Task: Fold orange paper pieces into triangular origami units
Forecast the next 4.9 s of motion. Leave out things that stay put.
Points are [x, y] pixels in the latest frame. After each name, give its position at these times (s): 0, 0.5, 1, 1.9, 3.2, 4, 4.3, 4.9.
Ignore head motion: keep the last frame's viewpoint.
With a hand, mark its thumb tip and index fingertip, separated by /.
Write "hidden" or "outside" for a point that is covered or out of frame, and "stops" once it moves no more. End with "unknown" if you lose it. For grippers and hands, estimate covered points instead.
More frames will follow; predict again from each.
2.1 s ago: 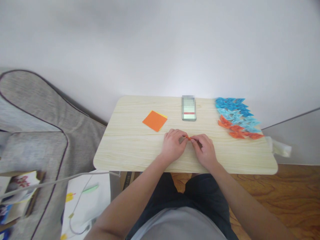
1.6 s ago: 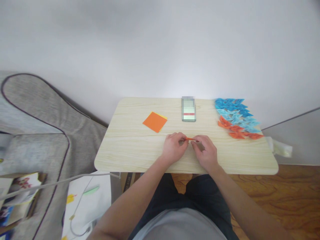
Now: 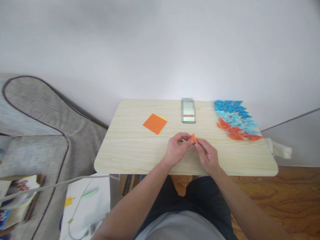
orange folded origami unit: [193, 139] [195, 140] [193, 142] [193, 144] [189, 144] [186, 145] stops
left hand: [193, 141]/[192, 137] [193, 141]/[193, 138] [191, 143]/[193, 139] [192, 145]/[193, 147] [185, 144]/[188, 143] [182, 146]/[186, 147] stops
right hand: [197, 146]/[193, 140] [197, 144]/[195, 143] [194, 145]/[194, 145] [195, 144]/[193, 145] [191, 148]/[190, 145] [188, 150]/[187, 145] [187, 150]/[186, 146] [187, 146]/[187, 147]

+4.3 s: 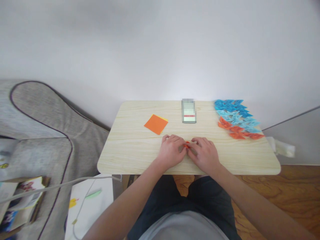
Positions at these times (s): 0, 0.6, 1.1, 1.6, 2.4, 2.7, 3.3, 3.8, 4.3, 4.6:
left hand: [184, 148]/[187, 147] [184, 147]/[186, 147] [181, 147]/[184, 147] [184, 146]/[185, 146] [190, 148]/[190, 149] [188, 148]/[187, 151] [185, 150]/[186, 154] [183, 150]/[185, 156] [183, 147]/[184, 155] [187, 140]/[187, 145]
right hand: [188, 149]/[187, 145] [188, 146]/[189, 146] [189, 149]/[189, 147] [193, 148]/[194, 148] [192, 148]/[191, 148] [191, 147]/[189, 148] [189, 151]/[191, 156] [190, 153]/[191, 159] [195, 150]/[192, 158] [197, 141]/[194, 147]

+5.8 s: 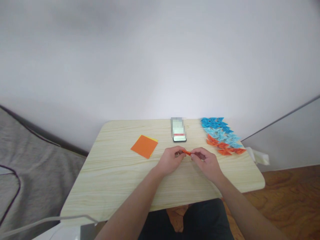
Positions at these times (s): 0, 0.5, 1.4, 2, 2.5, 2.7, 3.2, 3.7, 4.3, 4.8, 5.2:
orange folded origami unit: [188, 153] [188, 153] [203, 153] [208, 146] [209, 145] [209, 144] [212, 145] stops
orange paper sheet: [145, 147] [145, 147] [145, 147] [145, 147] [145, 147] [145, 147] [146, 147] [144, 145] [145, 146] [179, 166] [182, 170]
left hand: [185, 155]/[188, 152] [186, 156]/[190, 153] [187, 161]/[192, 154] [186, 157]/[190, 153] [177, 159]/[181, 155] [170, 158]/[174, 155] [150, 154]/[146, 146] [149, 152]/[150, 152] [147, 151]/[148, 152] [177, 179]/[181, 179] [181, 186]/[182, 175]
right hand: [192, 155]/[191, 154] [193, 155]/[190, 153] [205, 154]/[205, 156] [212, 146]/[213, 148] [213, 145]/[213, 146] [213, 145]/[213, 146] [207, 146]/[205, 148] [172, 161]/[171, 162] [173, 161]/[172, 162] [190, 172]/[187, 170] [193, 178]/[191, 177]

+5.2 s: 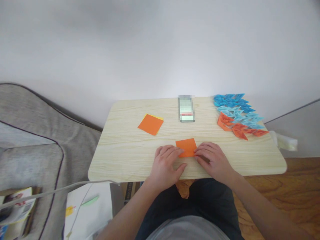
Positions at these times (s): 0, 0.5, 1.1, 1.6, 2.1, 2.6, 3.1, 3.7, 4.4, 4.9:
orange paper sheet: [186, 148] [185, 142] [183, 140] [182, 139] [182, 139] [182, 139] [183, 139] [183, 139] [184, 141] [186, 142]
left hand: [184, 163]/[185, 153] [177, 153]/[176, 140] [178, 153]/[182, 146] [177, 152]/[182, 145] [177, 152]/[182, 145] [178, 151]/[182, 145] [178, 150]/[182, 145] stops
right hand: [197, 157]/[195, 155] [191, 141]/[192, 142] [190, 140]/[191, 141] [189, 140]/[191, 140] [189, 139]/[191, 139] [189, 138]/[191, 139] [191, 140]/[193, 132] [188, 142]/[191, 138] [190, 143]/[192, 138] [191, 143]/[193, 138]

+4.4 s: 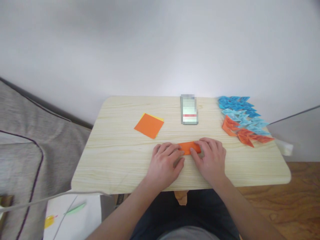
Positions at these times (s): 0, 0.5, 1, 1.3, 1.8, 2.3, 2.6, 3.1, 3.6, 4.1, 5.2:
orange paper sheet: [189, 148] [190, 148] [196, 152] [204, 152] [215, 176] [217, 180] [217, 184] [209, 174] [203, 162] [198, 155] [205, 158]
left hand: [182, 158]/[186, 155] [183, 156]/[185, 155] [186, 154]/[188, 152] [195, 159]/[194, 155] [203, 168]/[203, 172] [206, 171]/[207, 176] [208, 172]/[207, 180] [201, 160]/[200, 166] [194, 150]/[194, 157] [188, 146]/[188, 153] [196, 149]/[192, 155]
right hand: [194, 149]/[196, 143] [196, 150]/[197, 144] [197, 153]/[194, 152] [206, 153]/[203, 152] [214, 166]/[210, 161] [216, 169]/[215, 170] [217, 167]/[214, 170] [211, 166]/[209, 174] [207, 167]/[202, 177] [208, 166]/[201, 175] [205, 174]/[202, 178]

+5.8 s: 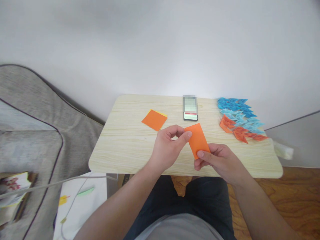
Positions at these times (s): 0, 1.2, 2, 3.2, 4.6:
orange paper sheet: [198, 141] [199, 145] [203, 152] [198, 147] [197, 150]
left hand: [191, 132]/[187, 139] [200, 152]/[200, 156] [202, 158]/[198, 163] [198, 145]/[194, 149] [200, 145]/[197, 145]
right hand: [198, 153]/[195, 158] [204, 146]/[198, 148] [207, 140]/[203, 145] [204, 146]/[204, 145] [205, 155]/[205, 151]

